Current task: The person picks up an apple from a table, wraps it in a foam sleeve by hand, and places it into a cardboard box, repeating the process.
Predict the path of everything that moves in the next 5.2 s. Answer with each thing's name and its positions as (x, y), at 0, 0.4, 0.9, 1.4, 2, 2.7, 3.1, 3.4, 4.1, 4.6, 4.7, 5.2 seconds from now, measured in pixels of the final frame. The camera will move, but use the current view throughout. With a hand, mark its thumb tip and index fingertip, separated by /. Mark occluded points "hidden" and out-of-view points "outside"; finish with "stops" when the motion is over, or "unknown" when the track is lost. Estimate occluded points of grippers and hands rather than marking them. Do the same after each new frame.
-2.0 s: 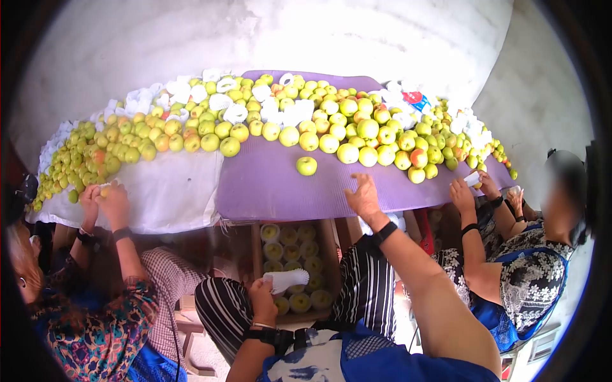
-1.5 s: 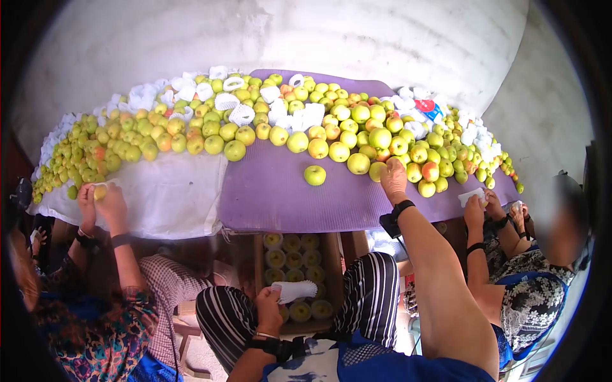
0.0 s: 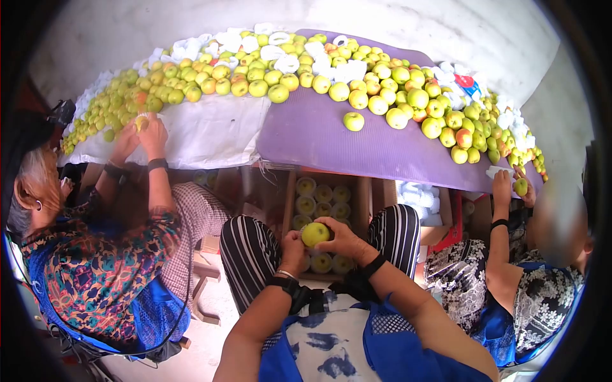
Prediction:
yellow-green apple: (315, 235) (333, 220) (320, 233) (319, 233) (323, 228) (313, 228) (312, 229) (311, 227) (310, 232) (313, 234) (315, 235) (319, 235)
white foam net sleeve: hidden (305, 232) (305, 232) (305, 231) (312, 223) (313, 218) (313, 218) (314, 217) (314, 228) (315, 230) stops
left hand: (305, 233)/(306, 234) (302, 233)/(299, 233) (313, 233)/(308, 233) (303, 229)/(304, 231) (314, 237)/(310, 236) (307, 230)/(302, 224) (306, 232)/(300, 223) (305, 231)/(301, 219) (312, 231)/(308, 222) (312, 230)/(309, 224) (313, 231)/(310, 224) (317, 233)/(314, 224)
right hand: (318, 248)/(317, 221) (337, 225)/(328, 213) (328, 229)/(315, 231) (321, 236)/(316, 226) (318, 239)/(325, 216) (326, 230)/(327, 222) (324, 231)/(326, 226) (325, 225)/(328, 221) (330, 220)/(337, 217) (329, 221)/(332, 223) (329, 223)/(333, 221) (329, 223)/(329, 216)

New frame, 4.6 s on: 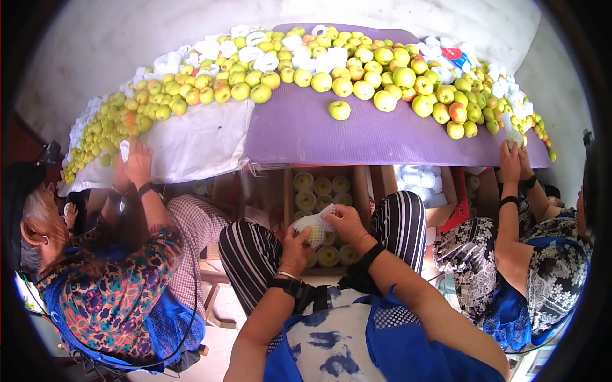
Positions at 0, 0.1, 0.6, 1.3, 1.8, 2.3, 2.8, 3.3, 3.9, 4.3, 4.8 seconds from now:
yellow-green apple: (309, 231) (311, 232) (315, 232) (309, 223) (309, 221) (326, 231) (311, 218) (307, 219) (319, 232) (322, 225) (322, 223)
left hand: (308, 228)/(306, 221) (309, 229)/(306, 221) (314, 230)/(311, 221) (295, 228)/(303, 216) (295, 225)/(300, 211) (316, 236)/(315, 219) (299, 226)/(303, 211) (287, 222)/(301, 210) (300, 223)/(316, 223) (307, 228)/(309, 234) (311, 225)/(317, 215)
right hand: (324, 217)/(328, 218) (325, 219)/(329, 215) (324, 218)/(324, 211) (309, 236)/(305, 231) (325, 225)/(327, 213) (330, 210)/(325, 212) (327, 218)/(324, 210) (324, 227)/(322, 219) (320, 251)/(313, 214) (321, 240)/(322, 207) (318, 241)/(322, 207)

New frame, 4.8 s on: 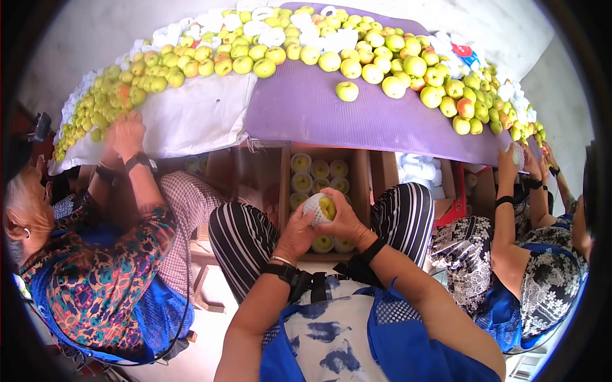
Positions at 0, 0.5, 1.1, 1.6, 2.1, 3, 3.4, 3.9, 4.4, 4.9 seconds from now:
yellow-green apple: (323, 208) (330, 177) (338, 181) (322, 186) (314, 189) hidden hidden hidden hidden (335, 185)
white foam net sleeve: (318, 210) (325, 179) (335, 182) (319, 186) (311, 190) hidden hidden hidden hidden (334, 187)
left hand: (312, 209)/(318, 199) (295, 187)/(297, 188) (334, 231)/(335, 222) (324, 228)/(324, 216) (321, 230)/(322, 221) (318, 203)/(316, 199) (327, 205)/(320, 196) (308, 204)/(309, 202) (307, 202)/(307, 198) (293, 187)/(298, 187)
right hand: (319, 226)/(324, 191) (325, 191)/(330, 172) (332, 194)/(346, 184) (320, 202)/(327, 191) (315, 205)/(319, 192) (321, 202)/(325, 190) (322, 203)/(327, 195) (315, 205)/(321, 192) (324, 197)/(332, 185) (377, 174)/(370, 170)

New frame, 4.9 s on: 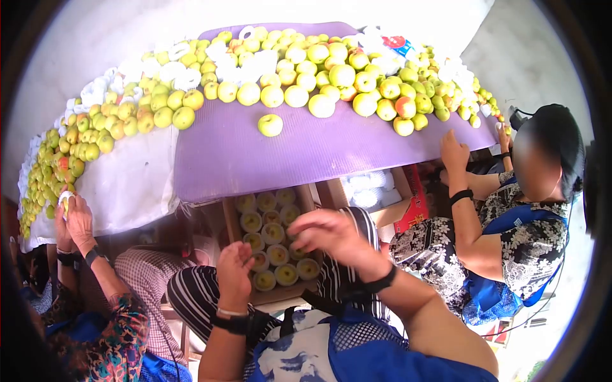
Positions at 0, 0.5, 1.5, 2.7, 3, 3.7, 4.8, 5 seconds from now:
white foam net sleeve: hidden hidden (275, 251) (265, 265) (271, 258) (277, 259) (262, 276) (258, 272)
left hand: (232, 247)/(238, 244) (246, 265)/(250, 265) (268, 277)/(257, 254) (263, 273)/(260, 261) (267, 273)/(265, 262) (271, 273)/(260, 278) (256, 270)/(253, 266) (254, 269)/(253, 260)
right hand: (305, 233)/(297, 229) (365, 208)/(365, 202) (289, 243)/(293, 242) (275, 275)/(277, 261) (280, 260)/(289, 252) (293, 247)/(297, 245) (270, 275)/(265, 246) (267, 291)/(263, 276)

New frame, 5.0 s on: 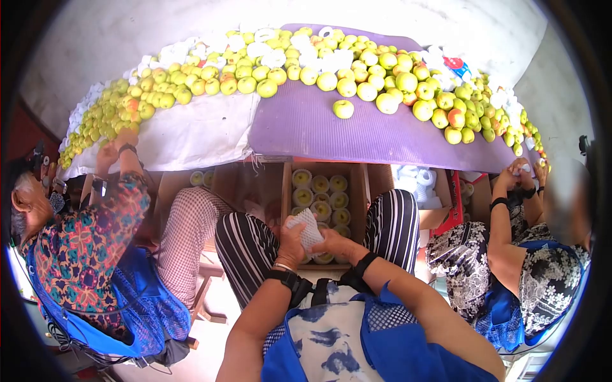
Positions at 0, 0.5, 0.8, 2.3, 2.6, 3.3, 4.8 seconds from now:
yellow-green apple: (386, 103) (386, 103) (386, 103) (386, 103) (386, 103) (386, 103) (374, 128)
white foam net sleeve: (307, 231) (306, 233) (309, 240) (320, 229) (322, 229) (307, 226) (311, 215)
left hand: (306, 225)/(306, 217) (306, 221)/(307, 216) (297, 214)/(302, 220) (301, 218)/(308, 216) (313, 228)/(316, 223) (290, 222)/(294, 220) (292, 215)/(293, 213)
right hand: (309, 251)/(308, 240) (313, 253)/(310, 250) (306, 252)/(311, 247) (319, 242)/(323, 238) (317, 241)/(321, 237) (318, 237)/(325, 223) (372, 122)/(375, 111)

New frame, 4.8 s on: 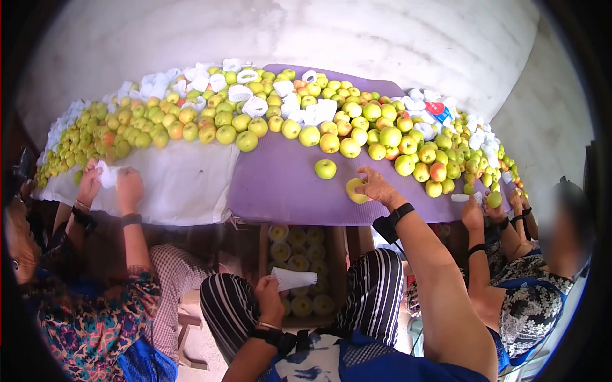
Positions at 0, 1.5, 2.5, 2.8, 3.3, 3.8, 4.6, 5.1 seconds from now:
yellow-green apple: (358, 190) (307, 285) (310, 285) (303, 287) (297, 283) stops
left hand: (274, 279)/(275, 277) (291, 283)/(289, 283) (301, 290)/(299, 287) (304, 290)/(294, 279) (292, 284)/(286, 275) (295, 286)/(285, 277) (299, 287)/(285, 275) (294, 286)/(282, 275)
right hand: (356, 185)/(359, 172) (308, 289)/(302, 276) (307, 295)/(310, 274) (308, 296)/(306, 274) (312, 280)/(311, 275) (311, 283)/(309, 272) (311, 282)/(311, 274) (309, 285)/(309, 278)

